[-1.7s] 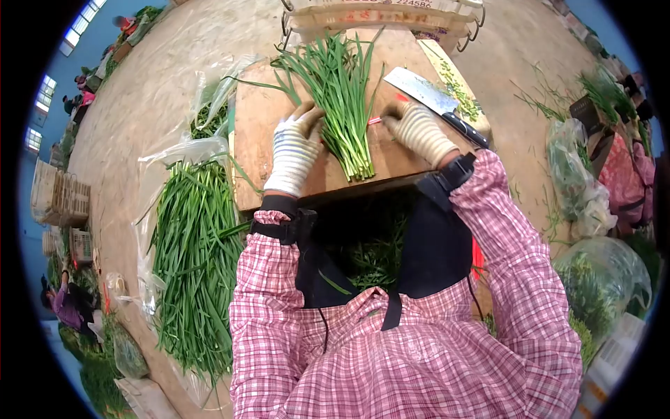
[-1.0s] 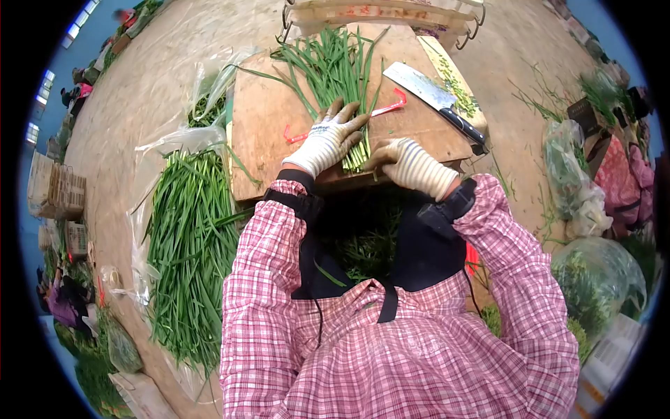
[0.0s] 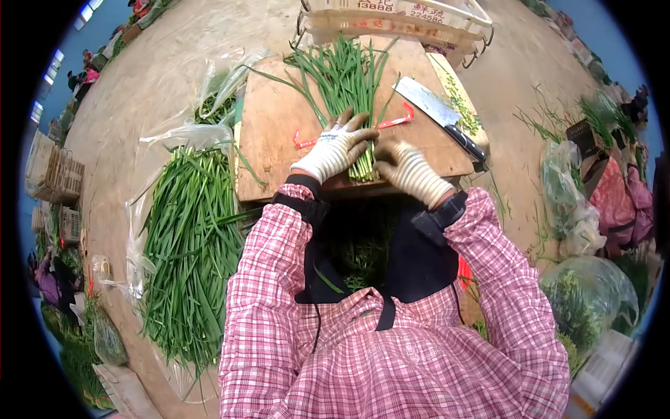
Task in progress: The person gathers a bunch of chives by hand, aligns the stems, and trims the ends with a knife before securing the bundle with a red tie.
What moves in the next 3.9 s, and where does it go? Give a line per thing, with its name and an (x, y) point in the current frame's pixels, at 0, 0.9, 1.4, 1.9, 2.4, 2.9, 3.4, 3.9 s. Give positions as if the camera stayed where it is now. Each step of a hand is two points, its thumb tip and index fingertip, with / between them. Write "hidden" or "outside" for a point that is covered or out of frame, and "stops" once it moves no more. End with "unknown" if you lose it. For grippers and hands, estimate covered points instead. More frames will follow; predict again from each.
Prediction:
left hand: (363, 142)/(375, 129) (287, 133)/(286, 122) (206, 157)/(187, 148) (182, 170)/(186, 162) (267, 207)/(275, 213) (43, 231)/(57, 194) (34, 197)/(37, 178) (215, 158)/(184, 146)
right hand: (381, 161)/(378, 149) (397, 120)/(398, 116) (325, 153)/(319, 147) (253, 230)/(240, 205) (255, 247)/(249, 237) (290, 230)/(279, 223) (283, 257)/(275, 246) (286, 255)/(281, 248)

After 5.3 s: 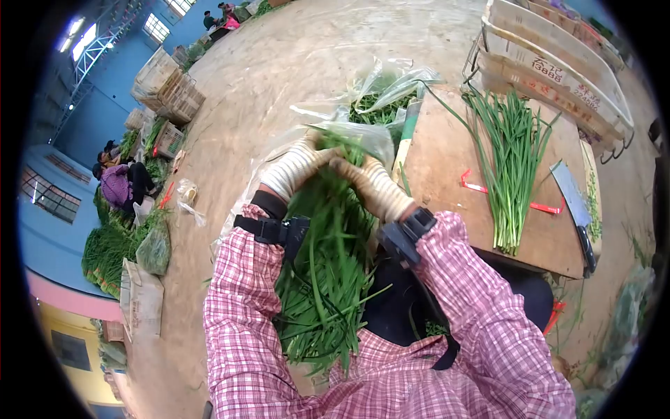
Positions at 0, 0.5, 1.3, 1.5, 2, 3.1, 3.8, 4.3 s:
bunch of long green chives: (330, 199) (332, 201) (338, 198) (339, 199) (341, 196) (342, 177) (394, 178) (453, 186)
left hand: (335, 149)/(335, 136) (337, 154)/(326, 141) (349, 156)/(355, 148) (341, 154)/(343, 148) (333, 152)/(322, 138) (334, 159)/(336, 143) (353, 185)/(353, 160) (363, 212)/(372, 187)
right hand: (333, 160)/(335, 145) (353, 162)/(348, 158) (353, 155)/(350, 153) (357, 160)/(354, 156) (361, 165)/(361, 156) (355, 188)/(366, 163) (485, 216)/(472, 179) unknown

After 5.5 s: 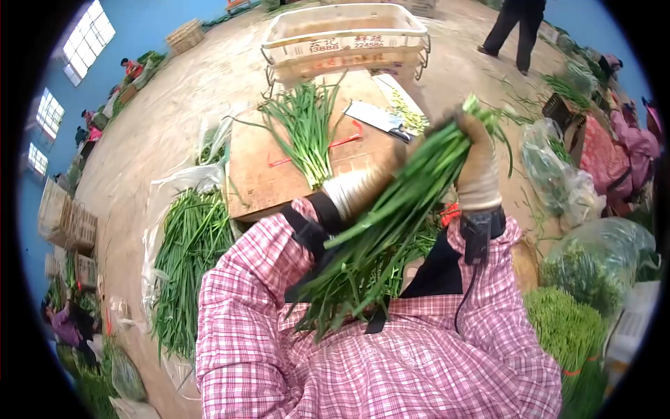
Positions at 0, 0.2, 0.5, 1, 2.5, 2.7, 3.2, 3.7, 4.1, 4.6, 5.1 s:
bunch of long green chives: (396, 204) (366, 228) (394, 191) (444, 180) (361, 201) (334, 242) (299, 254) (292, 259) (291, 264) (295, 258) (295, 266)
left hand: (384, 121)/(430, 135) (393, 223)/(405, 173) (328, 216)/(346, 216) (332, 241)/(342, 239) (362, 176)/(388, 193) (346, 267)/(349, 230) (293, 288)/(297, 267) (289, 286)/(293, 260) (294, 285)/(299, 257) (290, 286)/(293, 261) (288, 294)/(294, 269)
right hand: (459, 115)/(441, 117) (437, 140)/(424, 147) (495, 101)/(483, 102) (554, 105)/(544, 101) (411, 126)/(404, 129) (373, 170)/(367, 172) (411, 165)/(405, 174) (359, 202)/(359, 197) (339, 214)/(344, 209) (351, 218)/(354, 210) (361, 202)/(365, 200)

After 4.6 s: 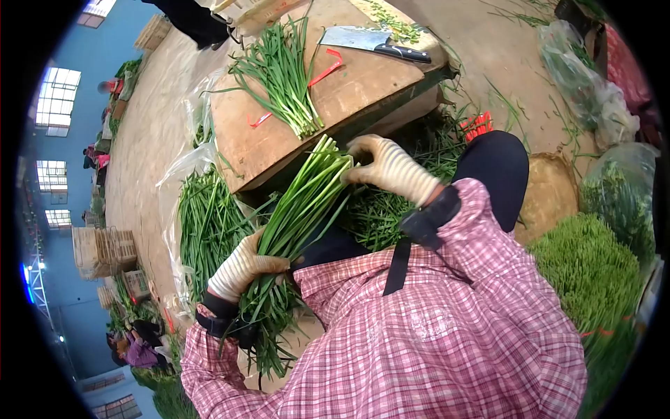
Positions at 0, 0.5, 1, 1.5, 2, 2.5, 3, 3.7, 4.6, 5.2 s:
bunch of long green chives: (290, 228) (294, 236) (285, 232) (277, 222) (290, 223) (300, 225) (244, 208) (262, 221) (271, 223) (269, 226)
left hand: (288, 262)/(290, 230) (291, 270)/(296, 238) (287, 262)/(294, 244) (279, 259)/(279, 224) (292, 260)/(293, 223) (297, 264)/(299, 226) (214, 241)/(223, 198) (228, 238)/(244, 209) (240, 238)/(257, 212) (237, 238)/(256, 213)
right hand: (347, 165)/(352, 154) (359, 142)/(364, 139) (382, 141)/(384, 139) (358, 138)/(359, 125) (348, 153)/(344, 141) (350, 166)/(331, 144) (398, 116)/(403, 110) (315, 174)/(309, 155) (330, 170)/(339, 167) (365, 159)/(366, 156)

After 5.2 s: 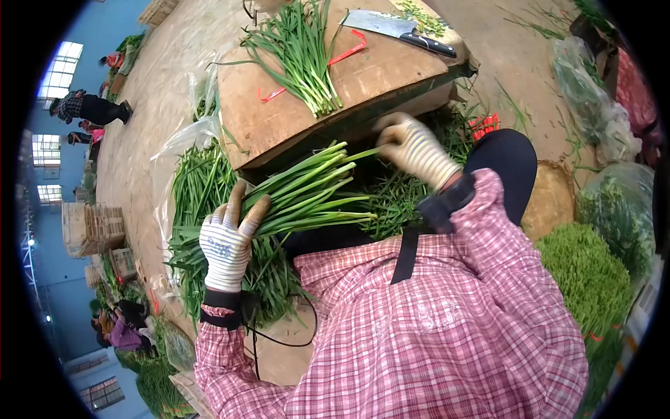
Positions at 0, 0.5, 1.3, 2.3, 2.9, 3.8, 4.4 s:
bunch of long green chives: (277, 206) (273, 214) (286, 215) (289, 192) (271, 183) (284, 179) (291, 188)
left hand: (240, 218)/(265, 191) (256, 216)/(278, 194) (257, 221)/(271, 203) (255, 202)/(279, 174) (233, 197)/(258, 163) (251, 187)/(279, 157) (256, 205)/(285, 168)
right hand: (382, 145)/(383, 143) (334, 173)/(329, 161) (383, 149)/(387, 142) (364, 159)/(356, 153) (382, 136)/(385, 132) (350, 189)/(349, 176) (428, 124)/(424, 126)

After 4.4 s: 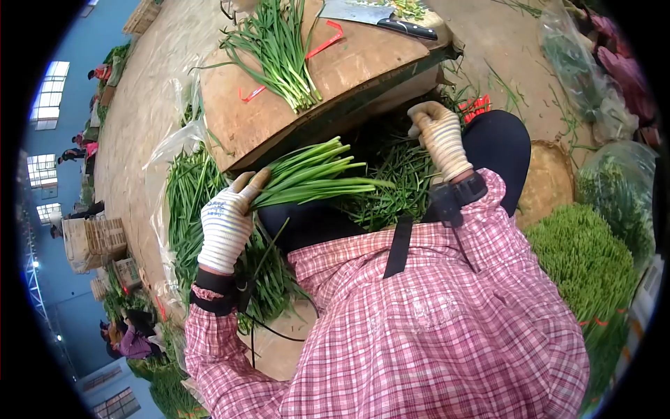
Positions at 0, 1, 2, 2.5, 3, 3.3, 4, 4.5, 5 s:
bunch of long green chives: (274, 186) (289, 211) (290, 217) (298, 218) (307, 227) (309, 222) (303, 196) (364, 154) (437, 98)
left hand: (242, 206)/(267, 166) (285, 242)/(283, 210) (282, 249)/(288, 237) (290, 248)/(295, 238) (298, 260)/(302, 231) (299, 266)/(300, 223) (290, 226)/(301, 210) (352, 183)/(370, 161) (307, 172)/(315, 145)
right hand: (411, 110)/(408, 112) (360, 164)/(363, 151) (377, 124)/(373, 125) (356, 136)/(348, 131) (351, 135)/(336, 126) (361, 134)/(354, 126) (378, 126)/(340, 127) (418, 41)/(400, 46) (536, 3)/(530, 8)

